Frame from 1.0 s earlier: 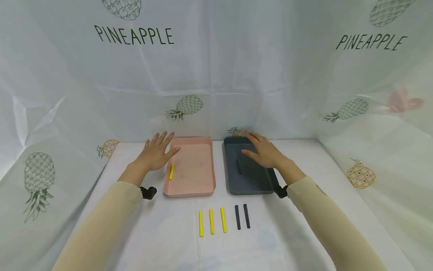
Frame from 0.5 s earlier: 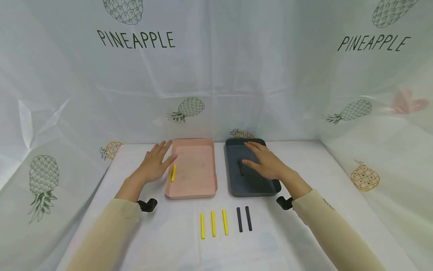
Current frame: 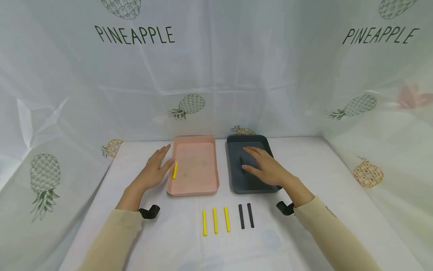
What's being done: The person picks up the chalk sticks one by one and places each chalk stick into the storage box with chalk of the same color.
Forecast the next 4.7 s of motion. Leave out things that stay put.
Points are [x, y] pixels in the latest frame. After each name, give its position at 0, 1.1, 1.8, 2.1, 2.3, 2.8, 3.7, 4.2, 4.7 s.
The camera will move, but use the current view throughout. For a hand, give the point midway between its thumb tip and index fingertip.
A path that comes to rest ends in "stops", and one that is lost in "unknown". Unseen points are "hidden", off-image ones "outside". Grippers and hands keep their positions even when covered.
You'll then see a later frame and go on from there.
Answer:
left hand: [170, 153] [169, 166] stops
right hand: [245, 158] [237, 179] [221, 197] [214, 204] [210, 209] [204, 222] [203, 226] [202, 224] [200, 218]

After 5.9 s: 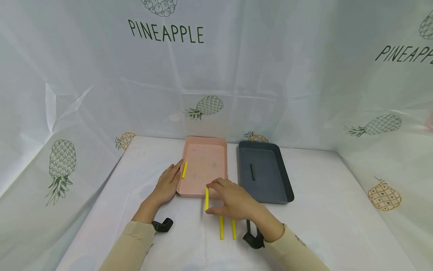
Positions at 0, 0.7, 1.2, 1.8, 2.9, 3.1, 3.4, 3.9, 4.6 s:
yellow chalk stick: [207, 199] [203, 188] [201, 184] [199, 178] [192, 172] stops
right hand: [207, 201] [203, 190] [200, 185] [198, 179] [191, 174] stops

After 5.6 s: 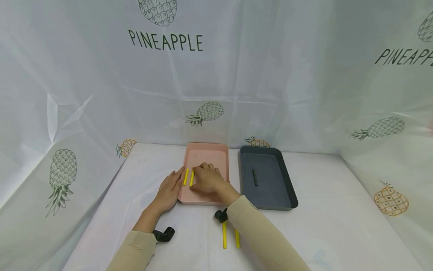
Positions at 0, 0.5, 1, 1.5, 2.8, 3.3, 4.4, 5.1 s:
right hand: [191, 180] [192, 179] [193, 180] [197, 182] [203, 191] [207, 194] [217, 207] [225, 216]

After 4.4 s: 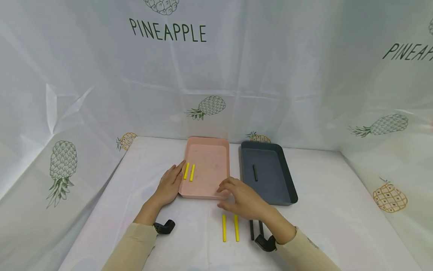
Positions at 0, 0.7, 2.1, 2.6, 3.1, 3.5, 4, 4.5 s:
right hand: [218, 202] [226, 211] [226, 230] [225, 234] [224, 234] stops

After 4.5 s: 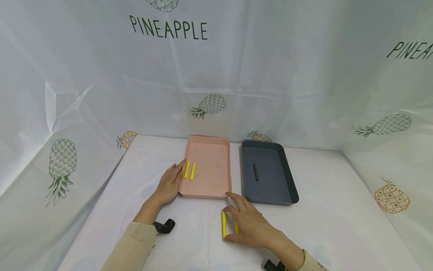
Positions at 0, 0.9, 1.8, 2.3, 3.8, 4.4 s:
yellow chalk stick: [224, 224] [223, 216] [221, 206] [217, 197] [206, 179] [201, 173]
right hand: [224, 230] [224, 220] [221, 209] [216, 200] [206, 182] [201, 175]

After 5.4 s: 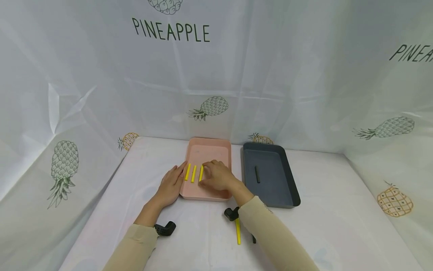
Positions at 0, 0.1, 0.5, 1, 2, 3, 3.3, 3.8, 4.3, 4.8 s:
right hand: [201, 175] [200, 175] [200, 175] [200, 176] [200, 175] [202, 176] [204, 178] [205, 180] [210, 182] [216, 185]

